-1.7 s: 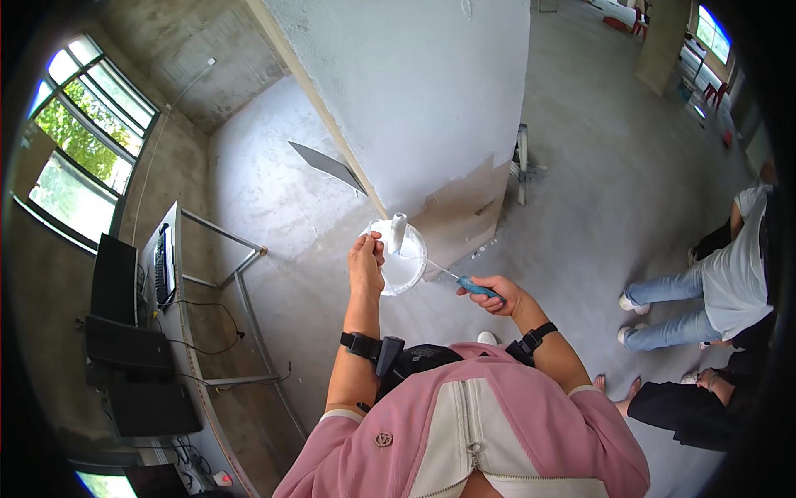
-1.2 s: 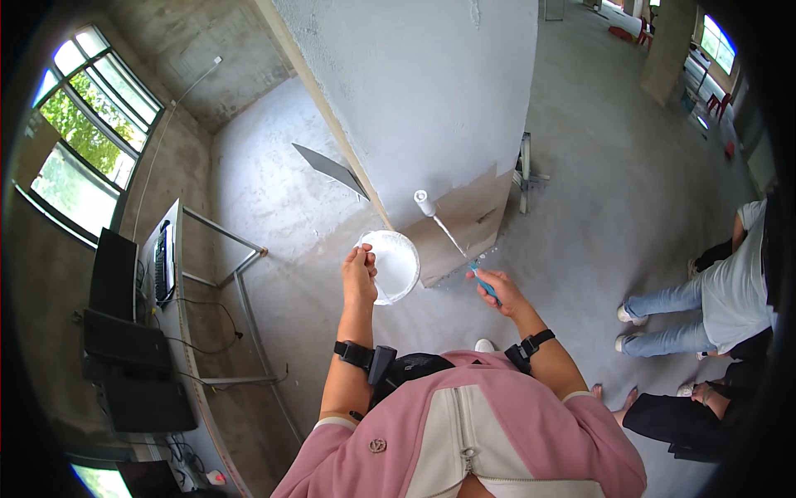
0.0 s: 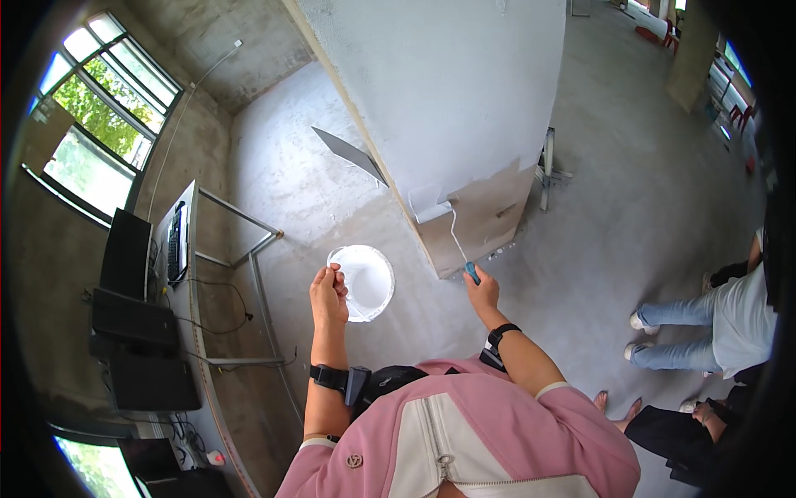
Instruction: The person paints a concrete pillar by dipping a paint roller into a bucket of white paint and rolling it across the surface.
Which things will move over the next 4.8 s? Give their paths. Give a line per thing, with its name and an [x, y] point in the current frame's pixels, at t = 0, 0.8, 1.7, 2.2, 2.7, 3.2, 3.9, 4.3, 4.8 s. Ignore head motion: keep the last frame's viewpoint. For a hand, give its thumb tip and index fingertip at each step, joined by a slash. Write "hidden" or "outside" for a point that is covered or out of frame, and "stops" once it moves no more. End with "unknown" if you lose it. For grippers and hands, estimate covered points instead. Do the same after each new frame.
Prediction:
white paint bucket: [361, 284] [358, 287] [351, 290] [349, 292] [349, 293] [349, 293] [344, 298] [346, 294] [354, 290]
paint roller with blue handle: [454, 235] [451, 231] [448, 229] [452, 243] [447, 228] [442, 224] [451, 245] [471, 232] [469, 216]
right hand: [467, 274]/[474, 267] [464, 269]/[471, 262] [461, 268]/[467, 262] [463, 275]/[470, 272] [461, 269]/[468, 262] [456, 267]/[461, 259] [464, 275]/[470, 273] [480, 267]/[485, 265] [483, 257]/[490, 250]

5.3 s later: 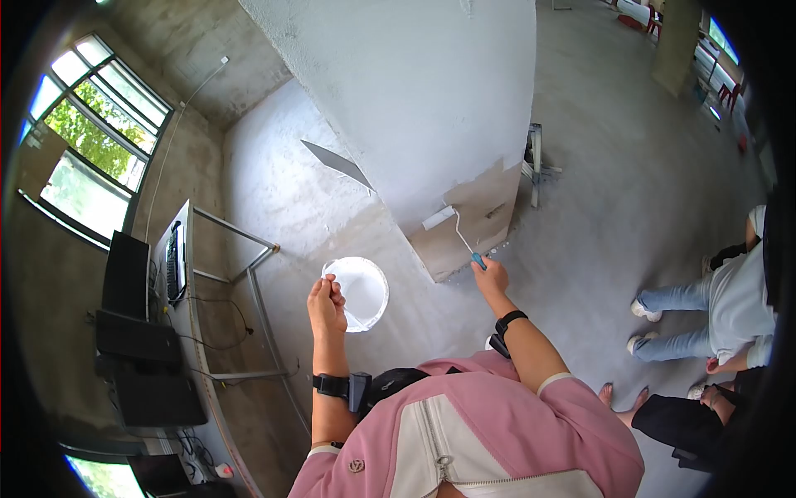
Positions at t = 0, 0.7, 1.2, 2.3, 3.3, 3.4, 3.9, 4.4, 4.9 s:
white paint bucket: [356, 294] [358, 292] hidden [368, 282] [371, 282] [371, 284] [367, 289] [363, 294] [359, 290]
paint roller with blue handle: [459, 233] [455, 225] [458, 229] [475, 215] [471, 202] [467, 201] [464, 223] [460, 225] [457, 205]
right hand: [474, 263]/[479, 260] [473, 261]/[478, 256] [476, 259]/[480, 257] [494, 243]/[499, 239] [492, 240]/[497, 233] [488, 241]/[493, 235] [481, 253]/[487, 248] [478, 255]/[482, 251] [476, 245]/[483, 238]

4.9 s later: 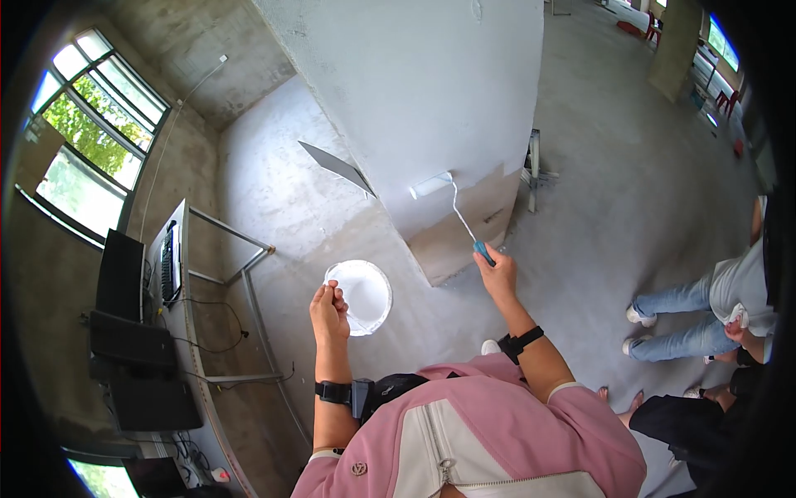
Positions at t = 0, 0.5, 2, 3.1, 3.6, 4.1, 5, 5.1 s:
paint roller with blue handle: [456, 212] [453, 240] [439, 250] [464, 238] [464, 219] [458, 228] [480, 207] [485, 207]
left hand: [329, 285]/[335, 283] [327, 286]/[333, 284] [316, 276]/[322, 275] [325, 273]/[331, 271] [339, 273]/[345, 273] stops
right hand: [476, 253]/[482, 245] [468, 270]/[473, 267] [453, 281]/[460, 275] [478, 262]/[484, 258] [485, 255]/[491, 247] [476, 262]/[482, 255] [503, 244]/[509, 235] [507, 242]/[514, 233]

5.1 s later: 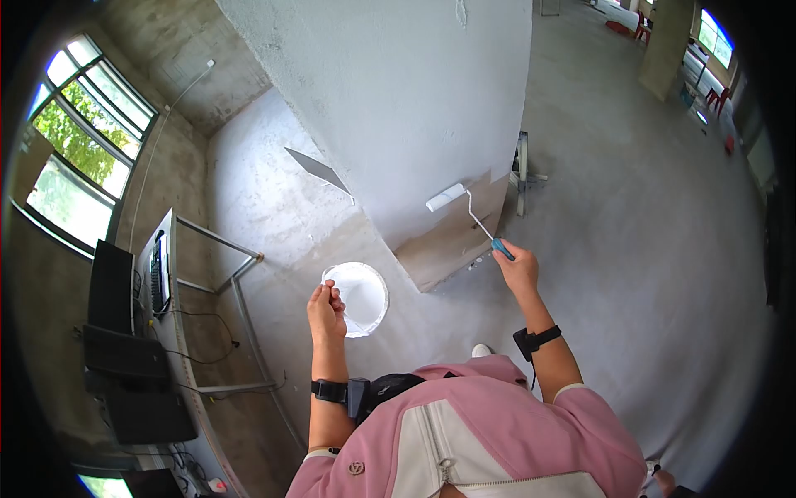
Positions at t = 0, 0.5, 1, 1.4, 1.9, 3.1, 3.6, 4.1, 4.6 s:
white paint bucket: [354, 300] [359, 301] [385, 296] [393, 300] [378, 298] [391, 286] [420, 281] [430, 283] [436, 278]
paint roller with blue handle: [473, 215] [464, 234] [475, 210] [464, 232] [470, 215] [465, 223] [480, 196] [489, 207] [492, 197]
left hand: [326, 285]/[332, 284] [329, 290]/[335, 288] [353, 290]/[360, 286] [361, 289]/[366, 285] [351, 283]/[356, 282] [373, 262]/[377, 260] [393, 259]/[394, 258] [402, 261]/[403, 259] [417, 256]/[420, 255]
right hand: [496, 251]/[503, 242] [480, 256]/[485, 251] [500, 244]/[502, 237] [482, 253]/[483, 249] [493, 248]/[492, 238] [485, 244]/[486, 236] [512, 226]/[505, 217] [509, 227]/[507, 220] [516, 225]/[515, 217]

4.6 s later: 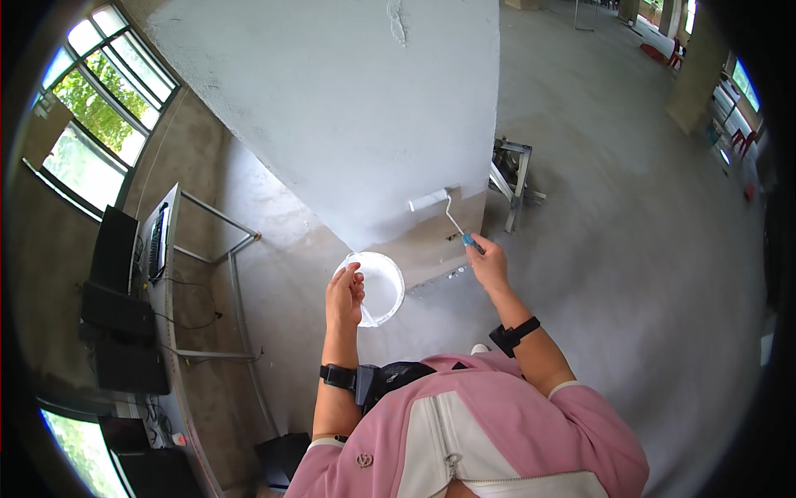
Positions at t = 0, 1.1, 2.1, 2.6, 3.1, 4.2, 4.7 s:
white paint bucket: [369, 289] [387, 285] [381, 281] [378, 280] [375, 278] [368, 280] [347, 291]
paint roller with blue handle: [449, 215] [407, 287] [421, 294] [428, 287] [430, 281] [447, 226] [437, 229]
left hand: [353, 266]/[358, 265] [375, 265]/[387, 264] [366, 259]/[377, 260] [362, 258]/[373, 260] [357, 256]/[365, 263] [349, 261]/[355, 267] [330, 276]/[333, 278]
right hand: [468, 248]/[471, 238] [431, 299]/[434, 297] [462, 303]/[451, 305] [479, 301]/[472, 306] [478, 305]/[464, 300] [468, 271]/[471, 253] [452, 270]/[459, 253]

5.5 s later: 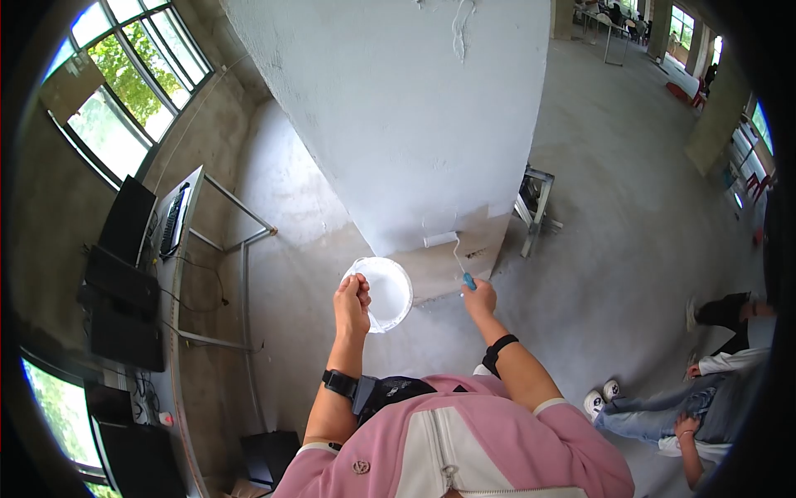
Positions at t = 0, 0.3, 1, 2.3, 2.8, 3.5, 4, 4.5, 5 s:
white paint bucket: [377, 294] [376, 293] [373, 292] [357, 290] [357, 291] [349, 293] [357, 293] [369, 298] [394, 290]
paint roller with blue handle: [455, 255] [460, 243] [457, 252] [448, 253] [447, 248] [447, 251] [478, 230] stops
right hand: [466, 284]/[472, 276] [473, 277]/[478, 276] [468, 279]/[471, 282] [457, 277]/[460, 279] [459, 275]/[462, 278] [458, 274]/[462, 270] [490, 261]/[494, 254] [496, 262]/[500, 253] [500, 262]/[502, 254]

